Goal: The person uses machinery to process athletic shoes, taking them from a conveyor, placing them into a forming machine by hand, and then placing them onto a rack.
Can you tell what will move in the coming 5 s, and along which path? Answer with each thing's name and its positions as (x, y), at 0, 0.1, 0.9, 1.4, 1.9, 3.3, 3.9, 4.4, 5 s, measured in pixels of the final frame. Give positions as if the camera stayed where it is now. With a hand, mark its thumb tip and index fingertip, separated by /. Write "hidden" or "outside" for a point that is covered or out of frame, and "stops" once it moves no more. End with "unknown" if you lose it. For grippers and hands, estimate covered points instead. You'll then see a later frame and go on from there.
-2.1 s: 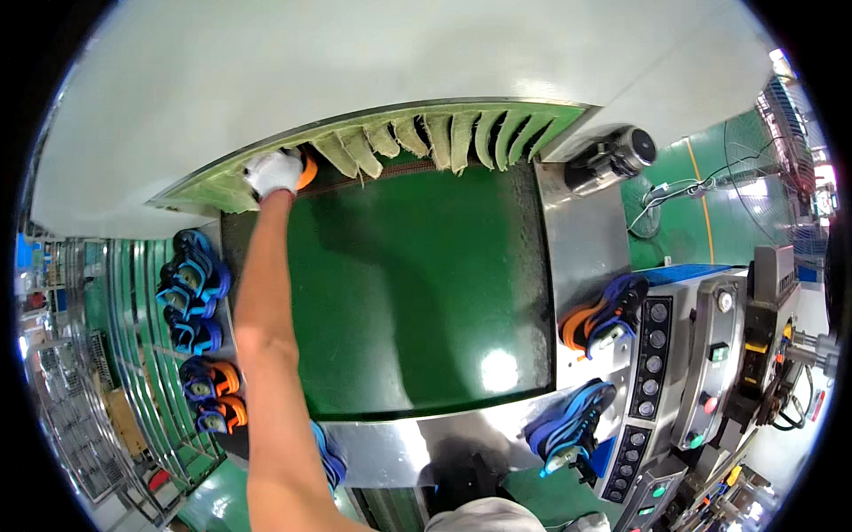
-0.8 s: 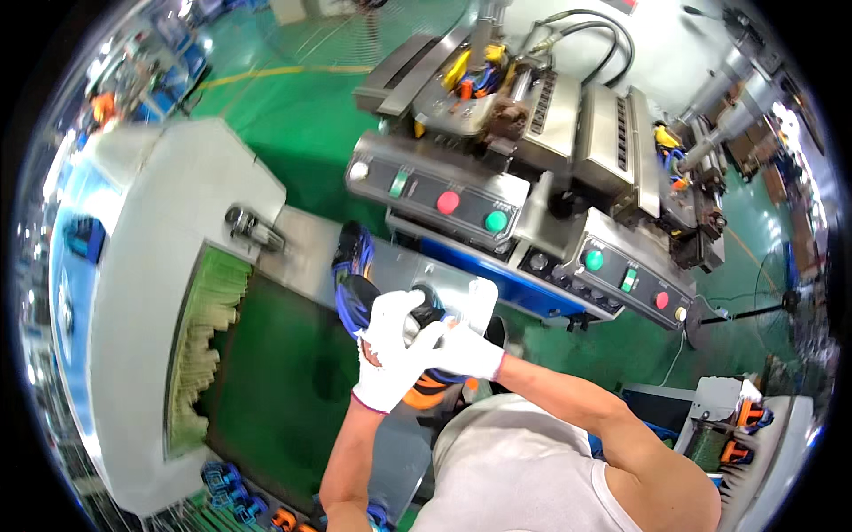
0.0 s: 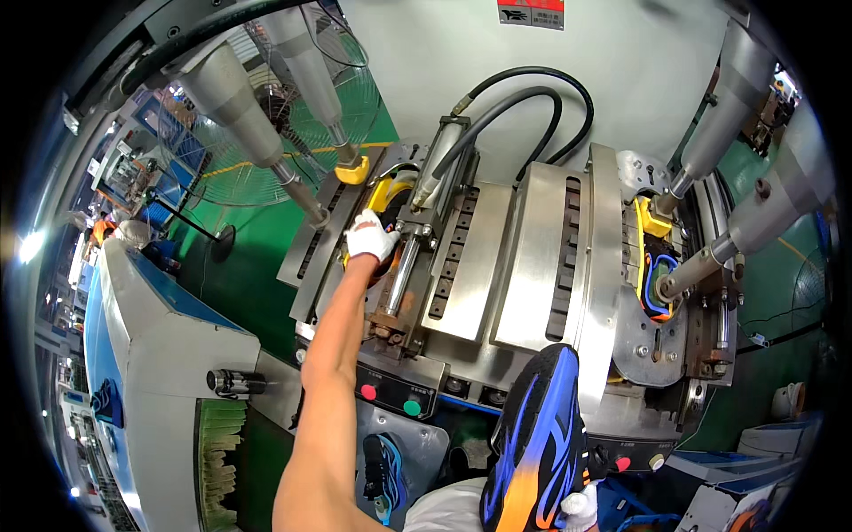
black, purple and orange sneaker: (535, 442) (537, 432) (415, 227) (429, 202) (429, 216) (377, 272) stops
black, purple and orange sneaker: (390, 229) (392, 235) (330, 478) (338, 451) (345, 449) (351, 466) stops
black and cyan-blue sneaker: (383, 476) (383, 476) (383, 476) (383, 476) (383, 476) (435, 486) outside outside outside
left hand: (397, 232)/(369, 214) (403, 224)/(377, 210) (342, 496)/(321, 485) (359, 467)/(338, 462) (365, 468)/(343, 459) (388, 468)/(399, 467) outside outside outside
right hand: (556, 491)/(559, 451) (557, 481)/(562, 443) (396, 212)/(401, 212) (400, 196)/(407, 194) (402, 206)/(409, 203) (493, 517)/(503, 484) outside/(429, 509) (425, 497)/(426, 471) (422, 495)/(426, 471)

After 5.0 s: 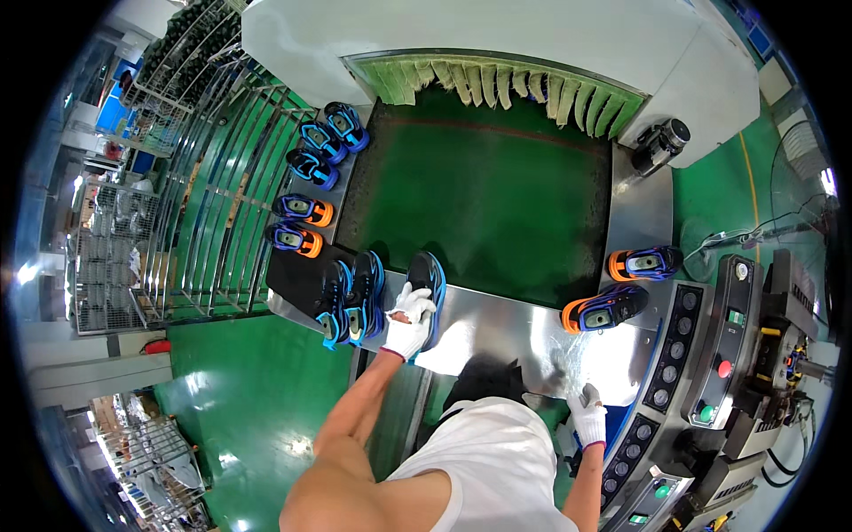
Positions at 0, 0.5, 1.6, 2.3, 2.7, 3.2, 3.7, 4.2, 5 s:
black, purple and orange sneaker: hidden hidden hidden (492, 223) (662, 431) outside outside (693, 522) (692, 526)
black, purple and orange sneaker: (701, 530) (701, 530) (701, 530) (701, 530) (701, 530) (701, 530) (694, 516) (669, 491) (638, 374)
left hand: (427, 311)/(431, 308) (471, 202)/(482, 189) (419, 90)/(412, 85) (480, 216)/(481, 207) (636, 460)/(659, 460) (688, 525)/(706, 507) (700, 513)/(712, 495) (654, 475)/(675, 452) (611, 398)/(627, 365)
right hand: (571, 395)/(587, 385) (564, 453)/(579, 453) (537, 524)/(539, 527) (567, 399)/(581, 391) (609, 431)/(634, 419) outside outside (697, 516)/(691, 517) (627, 458)/(663, 458)

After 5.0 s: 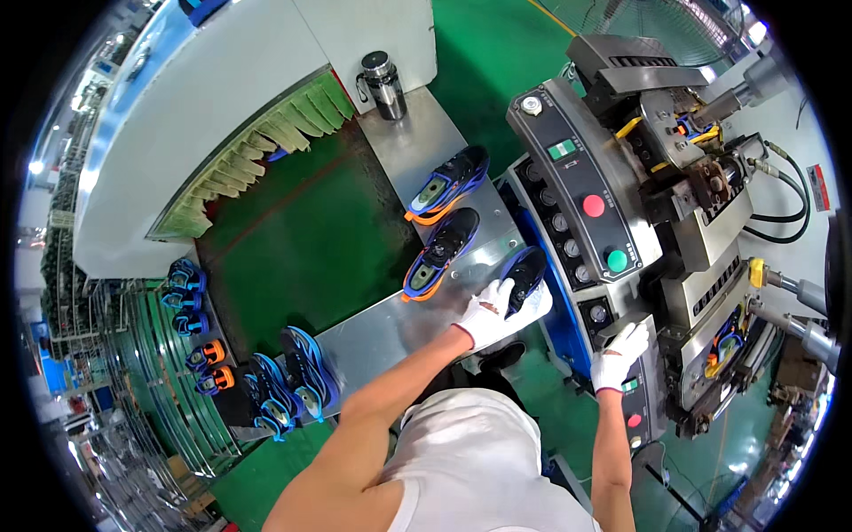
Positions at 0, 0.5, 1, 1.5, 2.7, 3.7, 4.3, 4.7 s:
black, purple and orange sneaker: (441, 253) (454, 247) (529, 360) outside hidden hidden hidden hidden
black, purple and orange sneaker: (518, 282) (513, 288) (543, 406) outside hidden hidden hidden hidden
black, purple and orange sneaker: hidden hidden hidden hidden (273, 168) (317, 173) (497, 308) (674, 335)
left hand: (517, 320)/(507, 281) (455, 279)/(440, 252) (507, 386)/(510, 355) outside/(585, 531) (337, 233)/(332, 215) (326, 185)/(309, 177) (486, 327)/(500, 286) (664, 147)/(664, 112)
right hand: (597, 350)/(635, 324) (500, 298)/(530, 303) (534, 425)/(541, 420) outside (549, 421)/(566, 412) (541, 381)/(548, 373) (482, 335)/(498, 298) (637, 387)/(643, 339)

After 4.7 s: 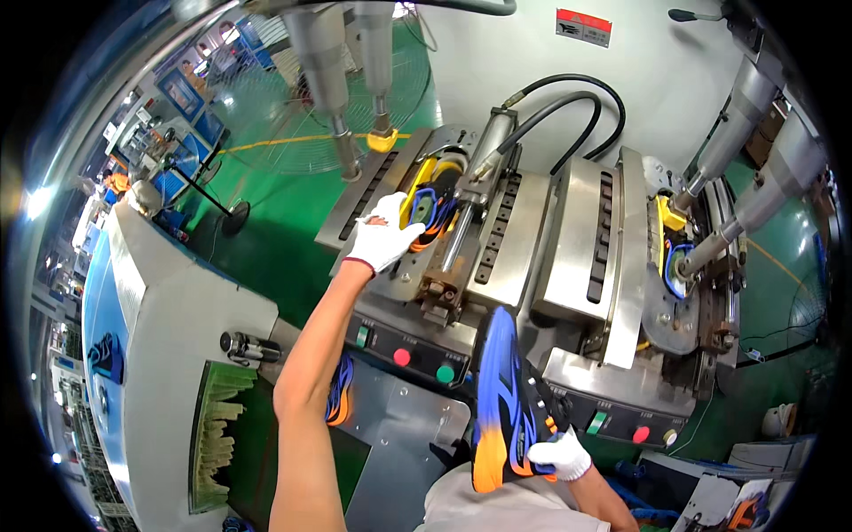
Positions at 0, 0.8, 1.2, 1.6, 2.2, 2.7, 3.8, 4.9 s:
black, purple and orange sneaker: (433, 206) (355, 324) (395, 430) (391, 431) (390, 447) stops
black, purple and orange sneaker: (678, 266) (678, 266) (678, 266) hidden hidden hidden hidden (665, 289)
black, purple and orange sneaker: (513, 402) (432, 252) (471, 203) (461, 199) (421, 190) stops
black and cyan-blue sneaker: hidden hidden hidden hidden hidden hidden (268, 486) (637, 483)
left hand: (419, 228)/(399, 196) (349, 351)/(321, 321) (401, 450)/(383, 439) (400, 449)/(379, 434) (340, 449)/(332, 432) (220, 453)/(220, 456) (274, 499)/(264, 494) (663, 283)/(637, 258)
right hand: (527, 456)/(518, 404) (458, 266)/(457, 257) (466, 187)/(478, 186) (452, 186)/(462, 182) (462, 366)/(455, 323) (557, 453)/(562, 426) (467, 486)/(471, 465) (623, 518)/(641, 496)

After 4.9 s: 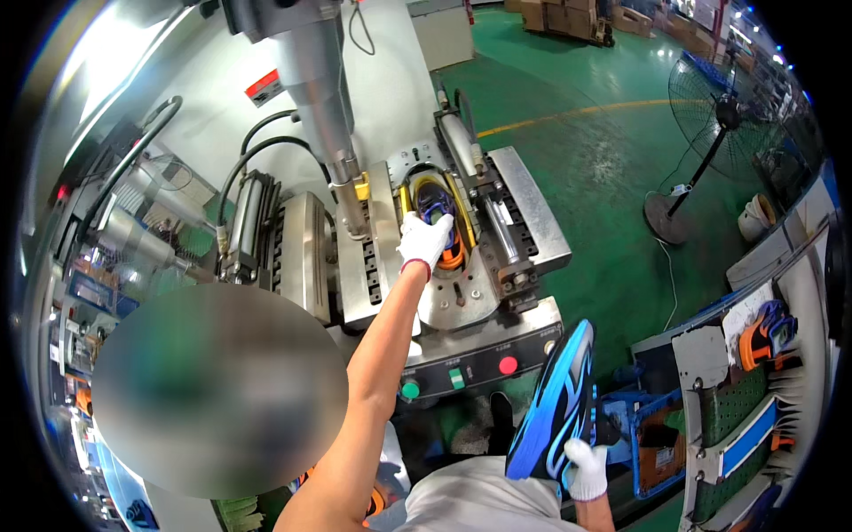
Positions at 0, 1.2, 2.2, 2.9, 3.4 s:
black, purple and orange sneaker: (439, 226) (366, 462) (389, 451) (397, 447) (364, 462)
black and cyan-blue sneaker: (559, 406) (459, 209) hidden hidden hidden
black and cyan-blue sneaker: hidden hidden hidden (283, 527) outside
left hand: (450, 219)/(419, 217) (384, 473)/(359, 469) (273, 531)/(261, 529) (276, 518)/(267, 522) outside
right hand: (565, 449)/(581, 413) (442, 207)/(456, 198) (389, 453)/(394, 426) (391, 444)/(391, 422) (352, 519)/(320, 491)

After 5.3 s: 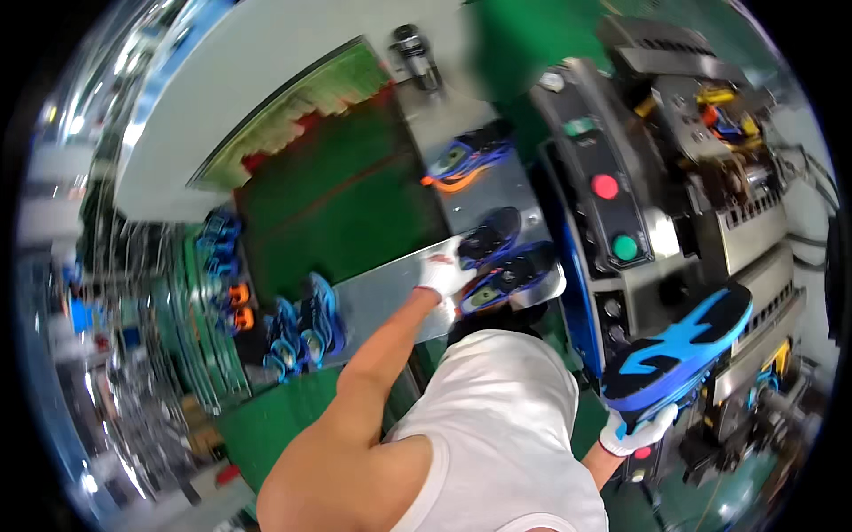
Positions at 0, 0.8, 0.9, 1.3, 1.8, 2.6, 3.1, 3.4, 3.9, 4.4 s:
black, purple and orange sneaker: (485, 241) (488, 248) (488, 248) (488, 248) (488, 248) (488, 248) (488, 248) (480, 250) (476, 288) outside
black, purple and orange sneaker: (726, 120) (726, 120) (726, 120) (698, 133) (660, 104) (407, 246) (397, 251) (386, 254) (399, 248) outside
black and cyan-blue sneaker: (676, 352) (666, 335) (659, 335) (630, 358) (710, 188) (713, 154) (749, 163) stops
left hand: (468, 272)/(455, 242) (644, 166)/(656, 131) (671, 148)/(680, 117) (695, 140)/(686, 108) (589, 136)/(580, 85) (406, 282)/(383, 265) (424, 279)/(409, 262) (411, 284)/(398, 261) (397, 264)/(391, 233) (502, 488)/(532, 488)
right hand: (644, 403)/(677, 396) (639, 387)/(643, 391) (633, 390)/(637, 388) (606, 406)/(610, 391) (716, 214)/(717, 202) (698, 128)/(698, 132) (598, 240)/(618, 214) (491, 253)/(533, 234) (481, 302)/(510, 288) outside

